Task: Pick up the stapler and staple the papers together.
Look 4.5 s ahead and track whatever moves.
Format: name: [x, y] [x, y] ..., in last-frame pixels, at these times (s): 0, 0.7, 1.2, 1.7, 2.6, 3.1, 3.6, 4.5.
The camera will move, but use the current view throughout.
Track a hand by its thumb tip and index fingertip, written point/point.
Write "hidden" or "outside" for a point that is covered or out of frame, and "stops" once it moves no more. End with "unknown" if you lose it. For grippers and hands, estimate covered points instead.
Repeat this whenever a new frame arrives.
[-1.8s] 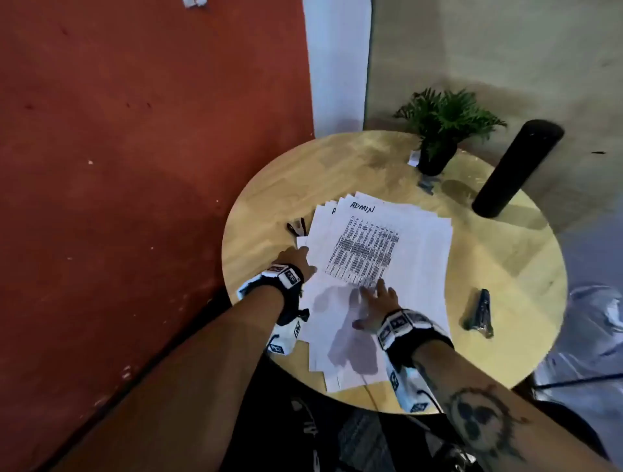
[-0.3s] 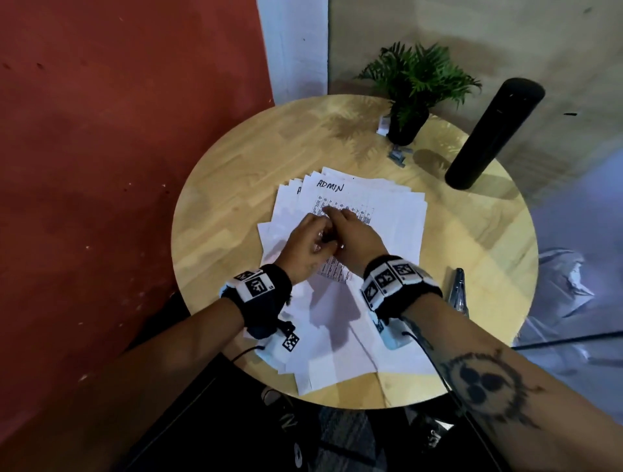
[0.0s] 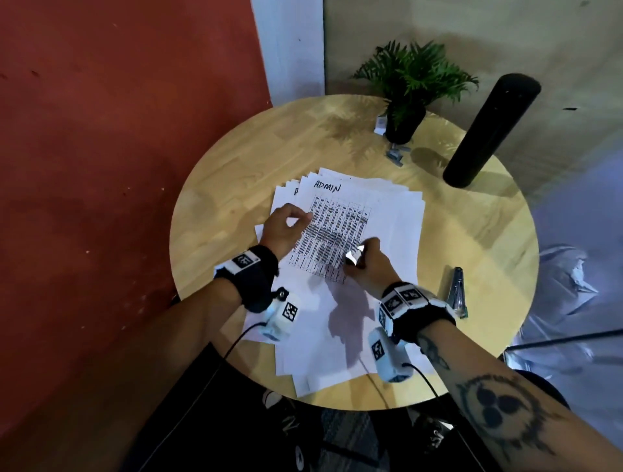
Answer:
small black staple remover: [356, 256] [342, 289] [342, 291] [346, 286] [448, 160] [463, 197] [439, 215] [362, 140]
set of ADMIN printed sheets: [336, 258] [336, 258] [336, 258] [337, 241] [345, 186] [354, 206] [361, 221] [329, 200]
left hand: [310, 215]/[305, 218] [299, 218]/[290, 228] [294, 211]/[291, 212] [303, 219]/[300, 221] [283, 180]/[274, 142] [314, 138]/[307, 107] [347, 172]/[344, 158] [349, 139]/[352, 96]
right hand: [342, 263]/[357, 249] [328, 297]/[345, 285] [331, 299]/[343, 286] [333, 292]/[344, 278] [450, 160]/[428, 133] [479, 217]/[443, 167] [420, 217]/[434, 194] [358, 155]/[344, 108]

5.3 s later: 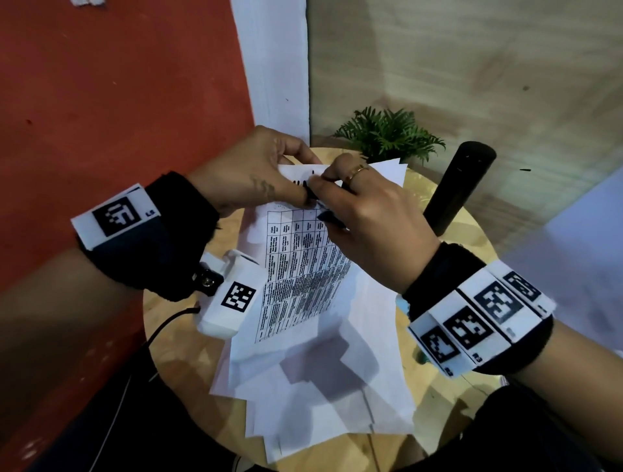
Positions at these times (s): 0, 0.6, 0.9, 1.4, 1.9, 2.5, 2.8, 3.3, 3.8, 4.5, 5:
small black staple remover: [326, 202] [343, 203] [342, 205] [337, 207] [353, 194] [372, 187] [347, 184] [360, 182] [382, 185] [386, 181] [392, 204]
set of ADMIN printed sheets: [311, 268] [306, 272] [306, 278] [294, 280] [299, 281] [303, 282] [303, 281] [315, 276] [323, 237] [332, 268] [315, 245]
left hand: [313, 211]/[324, 180] [324, 205]/[327, 176] [331, 210]/[333, 176] [322, 215]/[329, 181] [324, 209]/[326, 170] [315, 199]/[318, 185] [316, 198]/[316, 182] [333, 203]/[332, 165] [350, 201]/[341, 151] [331, 197]/[324, 143] [320, 175]/[319, 182]
right hand: [336, 215]/[321, 196] [340, 216]/[326, 178] [339, 214]/[324, 183] [331, 209]/[327, 191] [325, 210]/[331, 173] [363, 138]/[371, 170] [312, 199]/[349, 152] [322, 196]/[361, 158] [348, 198]/[347, 194] [348, 191]/[377, 165] [378, 205]/[389, 183]

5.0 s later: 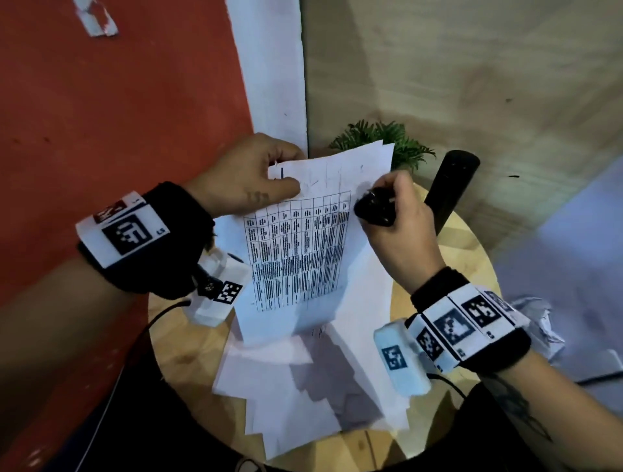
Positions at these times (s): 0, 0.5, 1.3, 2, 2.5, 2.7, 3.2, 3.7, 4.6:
small black staple remover: [376, 206] [346, 162] [348, 192] [346, 201] [366, 192] [369, 190] [369, 188] [368, 185] [385, 171]
set of ADMIN printed sheets: [304, 243] [304, 238] [304, 255] [297, 276] [303, 276] [308, 273] [321, 263] [318, 263] [312, 255]
left hand: [306, 180]/[308, 188] [332, 180]/[300, 184] [346, 189]/[343, 182] [327, 201]/[334, 190] [333, 191]/[348, 168] [334, 191]/[343, 191] [353, 204]/[344, 186] [333, 189]/[345, 178] [338, 191]/[332, 196]
right hand: [363, 208]/[372, 188] [340, 171]/[339, 138] [340, 205]/[334, 167] [338, 197]/[329, 185] [336, 201]/[344, 176] [335, 201]/[344, 174] [326, 207]/[343, 175] [331, 200]/[345, 154] [335, 199]/[362, 176]

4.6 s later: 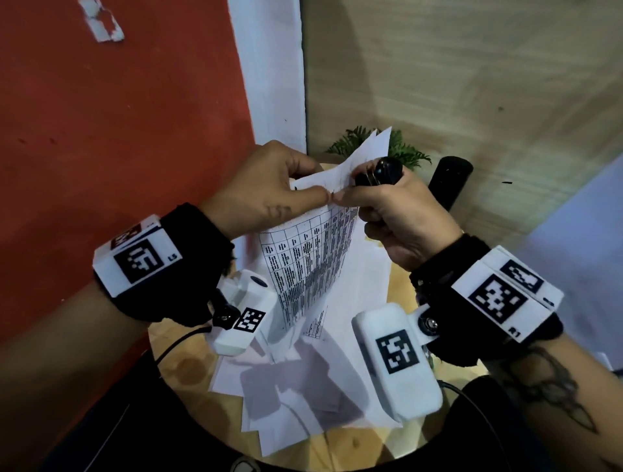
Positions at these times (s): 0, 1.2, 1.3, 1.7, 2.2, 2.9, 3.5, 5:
small black staple remover: [380, 173] [376, 162] [374, 161] [376, 169] [358, 180] [371, 167] [372, 187] [426, 176]
set of ADMIN printed sheets: [310, 253] [310, 252] [308, 255] [297, 229] [303, 265] [294, 260] [310, 266] [305, 267]
left hand: [335, 192]/[329, 197] [347, 186]/[327, 198] [345, 188]/[315, 192] [344, 186]/[332, 197] [342, 187]/[345, 194] [355, 195]/[328, 193] [358, 197]/[325, 188] [323, 195]/[319, 183]
right hand: [333, 199]/[358, 178] [340, 194]/[357, 170] [340, 193]/[358, 174] [335, 186]/[351, 161] [328, 190]/[328, 166] [345, 186]/[343, 159] [356, 191]/[350, 162] [383, 189]/[400, 170]

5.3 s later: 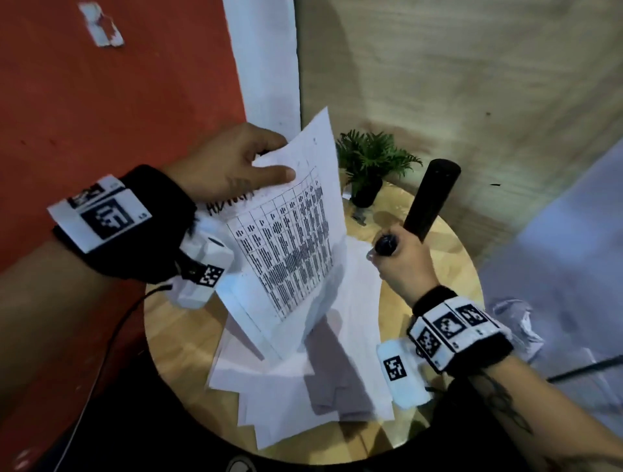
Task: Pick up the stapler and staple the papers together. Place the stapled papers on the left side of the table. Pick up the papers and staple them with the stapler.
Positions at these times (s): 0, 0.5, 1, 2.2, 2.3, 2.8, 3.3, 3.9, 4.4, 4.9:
small black staple remover: [386, 244] [352, 197] [321, 239] [284, 354] [306, 353] [352, 394] [352, 398] [349, 399] [349, 399] [406, 308]
set of ADMIN printed sheets: [284, 243] [245, 211] [231, 262] [203, 306] [208, 303] [210, 309] stops
set of ADMIN printed sheets: [298, 308] [298, 308] [298, 308] [338, 307] [338, 307] [338, 312] [338, 312] [338, 312] [339, 310] [349, 285]
loose stack of white papers: [311, 360] [311, 360] [311, 360] [340, 325] [341, 328] [342, 333] stops
left hand: [304, 177]/[288, 177] [258, 151]/[251, 150] [213, 258]/[204, 248] [179, 289]/[155, 267] [197, 286]/[187, 276] [239, 321]/[227, 297] [298, 297]/[276, 288] [313, 297]/[286, 277] [309, 288]/[292, 280] [306, 272]/[303, 259]
right hand: [369, 253]/[375, 247] [315, 210]/[325, 192] [296, 245]/[313, 243] [287, 356]/[275, 319] [303, 355]/[303, 318] [344, 389]/[349, 366] [357, 397]/[351, 362] [355, 399]/[350, 362] [355, 399]/[349, 363] [389, 308]/[407, 295]

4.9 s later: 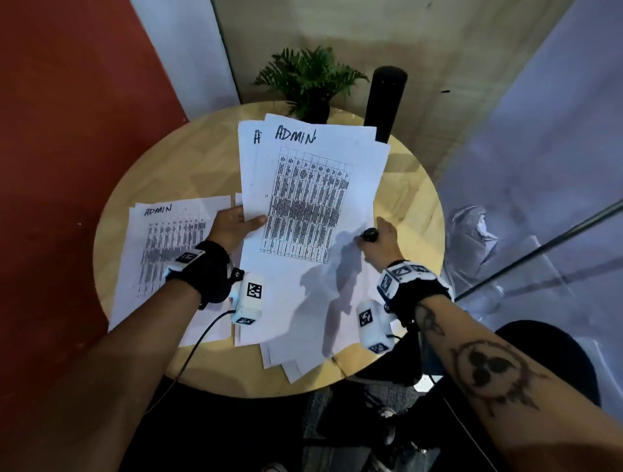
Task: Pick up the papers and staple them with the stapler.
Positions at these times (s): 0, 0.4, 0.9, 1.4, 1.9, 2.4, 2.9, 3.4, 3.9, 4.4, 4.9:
small black staple remover: [370, 235] [386, 187] [402, 190] [398, 227] [413, 218] [346, 138] [356, 126] [425, 105] [296, 149] [296, 143] [298, 144]
set of ADMIN printed sheets: [310, 224] [308, 205] [315, 169] [311, 208] [302, 223] [282, 217] [272, 220] [275, 205] [263, 220] [278, 241] [273, 243]
left hand: [263, 220]/[258, 208] [269, 211]/[263, 197] [252, 179]/[236, 184] [288, 162]/[273, 124] [305, 167]/[295, 149] [278, 153]/[279, 125] [285, 139]/[274, 121] [268, 136]/[256, 113] [264, 136]/[264, 102] [281, 140]/[285, 108] [286, 148]/[292, 105]
right hand: [353, 238]/[370, 222] [367, 183]/[370, 182] [379, 179]/[387, 179] [377, 214]/[383, 215] [387, 211]/[397, 202] [357, 138]/[340, 109] [339, 131]/[333, 114] [375, 92]/[423, 72] [280, 174]/[273, 93] [293, 160]/[277, 124] [299, 153]/[290, 128]

